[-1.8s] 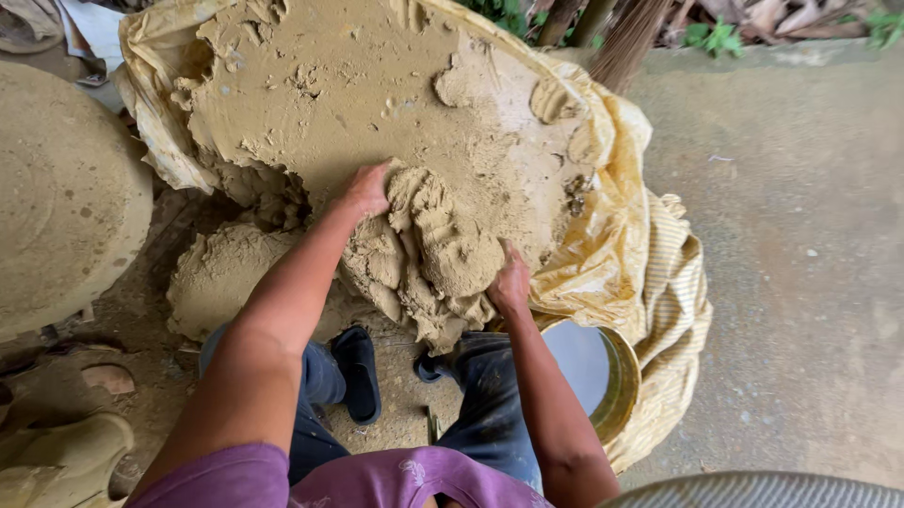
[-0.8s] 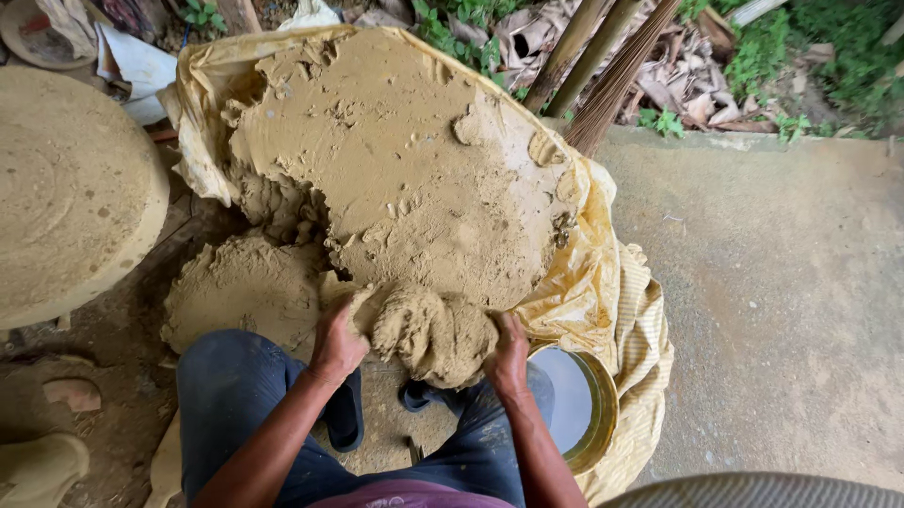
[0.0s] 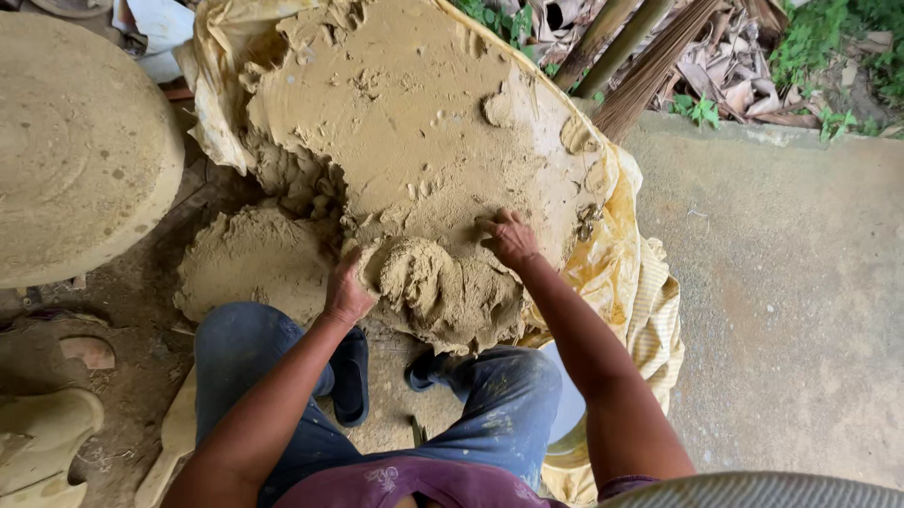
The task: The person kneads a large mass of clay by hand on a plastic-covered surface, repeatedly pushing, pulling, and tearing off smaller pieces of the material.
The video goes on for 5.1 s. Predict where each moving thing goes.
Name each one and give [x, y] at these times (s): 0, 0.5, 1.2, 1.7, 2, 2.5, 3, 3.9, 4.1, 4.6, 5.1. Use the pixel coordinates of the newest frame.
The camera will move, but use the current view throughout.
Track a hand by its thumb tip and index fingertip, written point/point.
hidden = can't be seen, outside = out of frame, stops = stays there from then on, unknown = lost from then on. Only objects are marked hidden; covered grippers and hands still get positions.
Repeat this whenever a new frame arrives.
large kneaded lump of tan clay: [441, 292] [446, 296] [422, 278] [413, 347] [423, 344] [450, 229] [465, 260] [495, 184] [502, 178] [465, 246] [447, 279]
left hand: [374, 282]/[365, 243] [381, 270]/[375, 235] [376, 253]/[382, 233] [361, 320]/[361, 299] [364, 328]/[363, 303] [401, 259]/[393, 245] [451, 266]/[462, 161] [482, 179]/[488, 114] [490, 133]/[484, 112] [423, 275]/[436, 246] [438, 317]/[458, 266]
right hand: [483, 244]/[477, 228] [515, 270]/[516, 263] [479, 300]/[492, 283] [486, 343]/[481, 323] [485, 353]/[515, 312] [433, 222]/[436, 175] [486, 293]/[528, 230] [521, 204]/[561, 165] [528, 192]/[559, 168] [495, 302]/[534, 271] [445, 349]/[497, 288]

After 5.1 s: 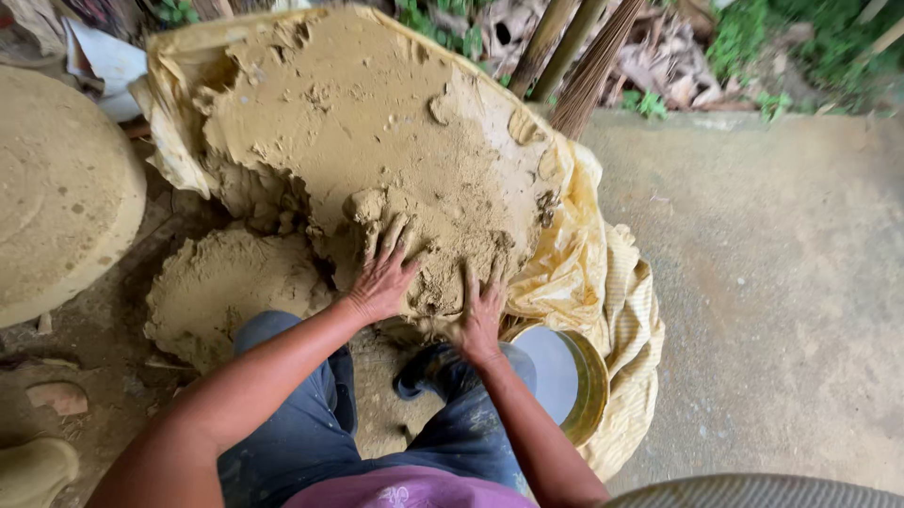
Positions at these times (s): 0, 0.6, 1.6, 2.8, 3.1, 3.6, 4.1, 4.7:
large kneaded lump of tan clay: [421, 254] [457, 184] [449, 215] [449, 226] [450, 205] [449, 212] [443, 212] [443, 250]
left hand: [417, 293]/[430, 239] [454, 153]/[463, 113] [430, 199]/[447, 160] [399, 165]/[397, 184] [398, 160]/[401, 144] [400, 160]/[405, 136] [389, 192]/[401, 161] [398, 278]/[375, 231]
right hand: [426, 323]/[471, 257] [488, 171]/[519, 142] [442, 273]/[458, 244] [506, 295]/[502, 294] [522, 298]/[519, 292] [504, 299]/[503, 307] [510, 314]/[505, 317] [506, 262]/[517, 203]

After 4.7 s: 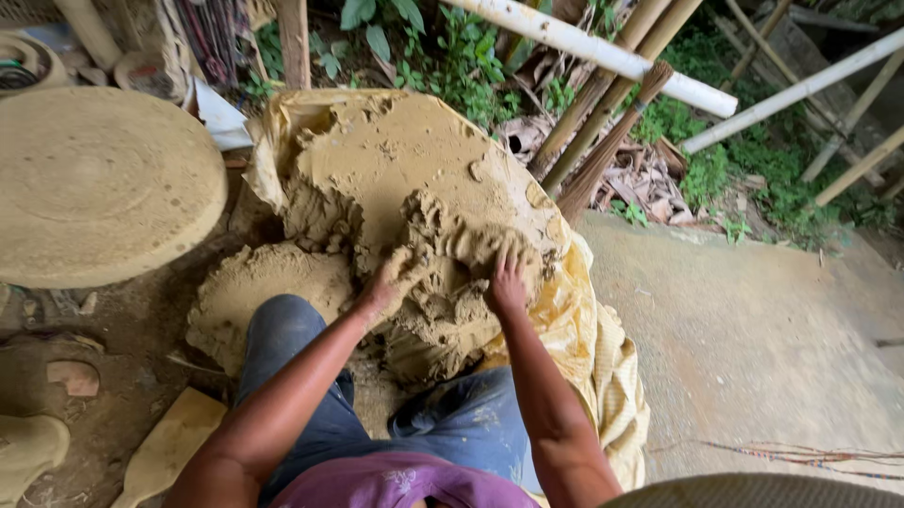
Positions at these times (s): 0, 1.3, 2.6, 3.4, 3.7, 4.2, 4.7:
large kneaded lump of tan clay: [455, 261] [464, 242] stops
small wad of tan clay: hidden [484, 307] [485, 311] [492, 314] [506, 315] [507, 309] [495, 305]
left hand: [417, 278]/[402, 245] [455, 318]/[454, 266] [456, 305]/[465, 277] [451, 302]/[454, 279] [458, 286]/[478, 264] [443, 301]/[461, 270] [479, 318]/[485, 282]
right hand: [502, 278]/[513, 232] [491, 294]/[484, 282] [488, 302]/[475, 299] [497, 310]/[493, 282] [505, 306]/[498, 297] [510, 302]/[503, 290] [495, 299]/[493, 310]

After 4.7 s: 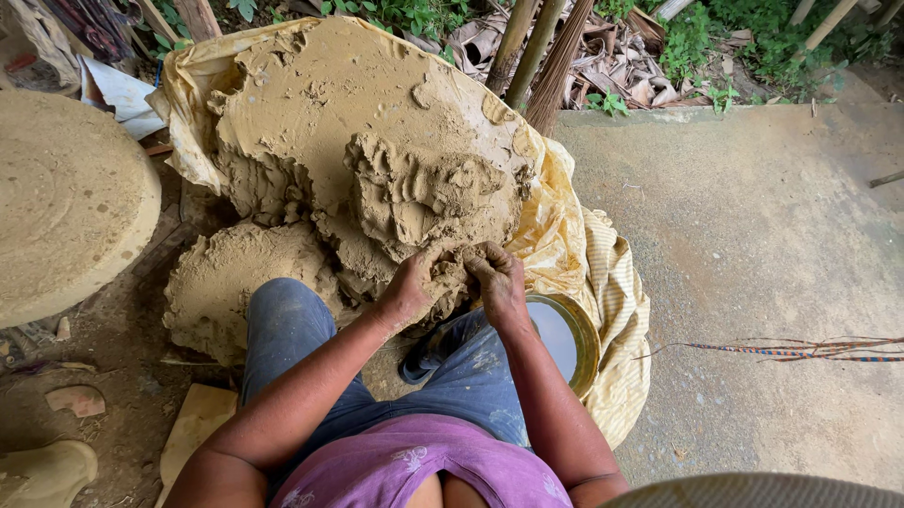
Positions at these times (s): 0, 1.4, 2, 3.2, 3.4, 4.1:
small wad of tan clay: [469, 261] [487, 270] [491, 262] [469, 272] [466, 278] [456, 272]
left hand: [455, 278]/[455, 238] [454, 264]/[454, 257] [434, 276]/[438, 264] [442, 284]/[443, 244] [431, 284]/[439, 239] [440, 295]/[437, 250]
right hand: [467, 255]/[468, 267] [478, 278]/[483, 251] [495, 270]/[496, 235] [465, 274]/[459, 272] [460, 278]/[457, 282] [461, 277]/[458, 263]

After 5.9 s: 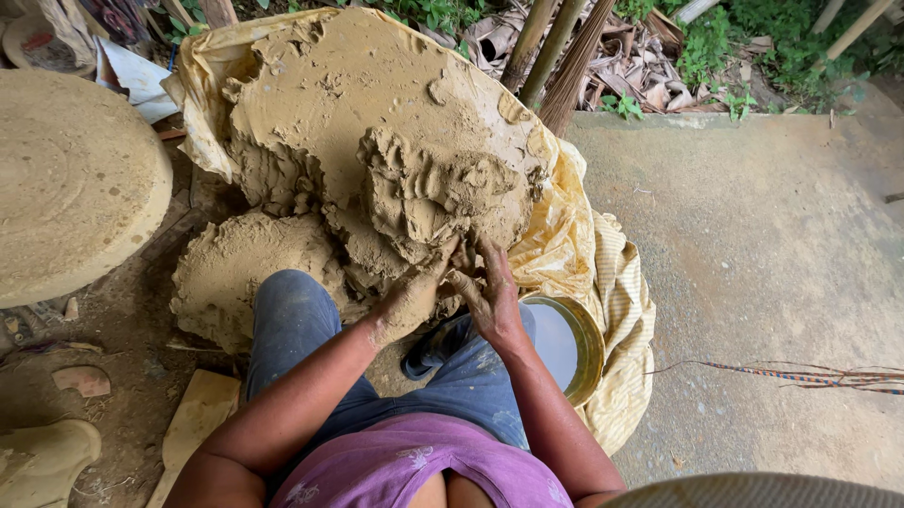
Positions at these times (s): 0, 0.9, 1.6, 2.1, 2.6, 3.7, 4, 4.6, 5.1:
small wad of tan clay: [463, 265] [467, 277] [472, 280] [460, 279] [478, 259] [430, 287] [333, 257] [398, 244] [446, 274]
left hand: [442, 259]/[458, 239] [424, 275]/[452, 238] [450, 285]/[471, 261] [443, 269]/[447, 260] [390, 240]/[392, 240] [409, 248]/[408, 238] [341, 247]/[343, 238] [393, 261]/[388, 229] [445, 277]/[448, 254]
right hand: [454, 273]/[477, 231] [477, 292]/[464, 258] [487, 294]/[499, 232] [463, 285]/[471, 242] [469, 265]/[470, 234] [439, 295]/[438, 265] [475, 186]/[527, 125] [464, 229]/[465, 193] [455, 287]/[453, 263]

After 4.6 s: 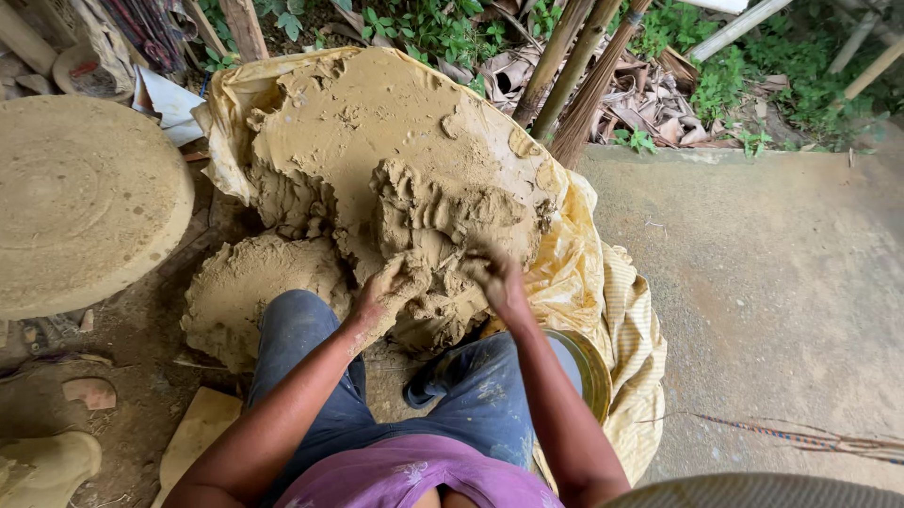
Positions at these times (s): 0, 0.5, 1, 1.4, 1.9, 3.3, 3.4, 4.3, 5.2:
small wad of tan clay: [410, 272] [454, 303] [439, 302] [454, 311] [460, 319] [473, 321] [468, 326] [447, 316] [442, 321]
left hand: [403, 289]/[400, 257] [453, 307]/[457, 284] [436, 287]/[441, 272] [422, 294]/[458, 298] [426, 316]/[449, 290] [408, 342]/[463, 326] [403, 349]/[457, 331] [420, 320]/[452, 287] [418, 307]/[435, 290]
right hand: [473, 261]/[476, 226] [461, 318]/[460, 293] [449, 321]/[452, 278] [459, 302]/[460, 279] [461, 319]/[457, 315] [495, 310]/[477, 300] [490, 313]/[470, 304] [453, 311]/[445, 309] [458, 316]/[442, 310]

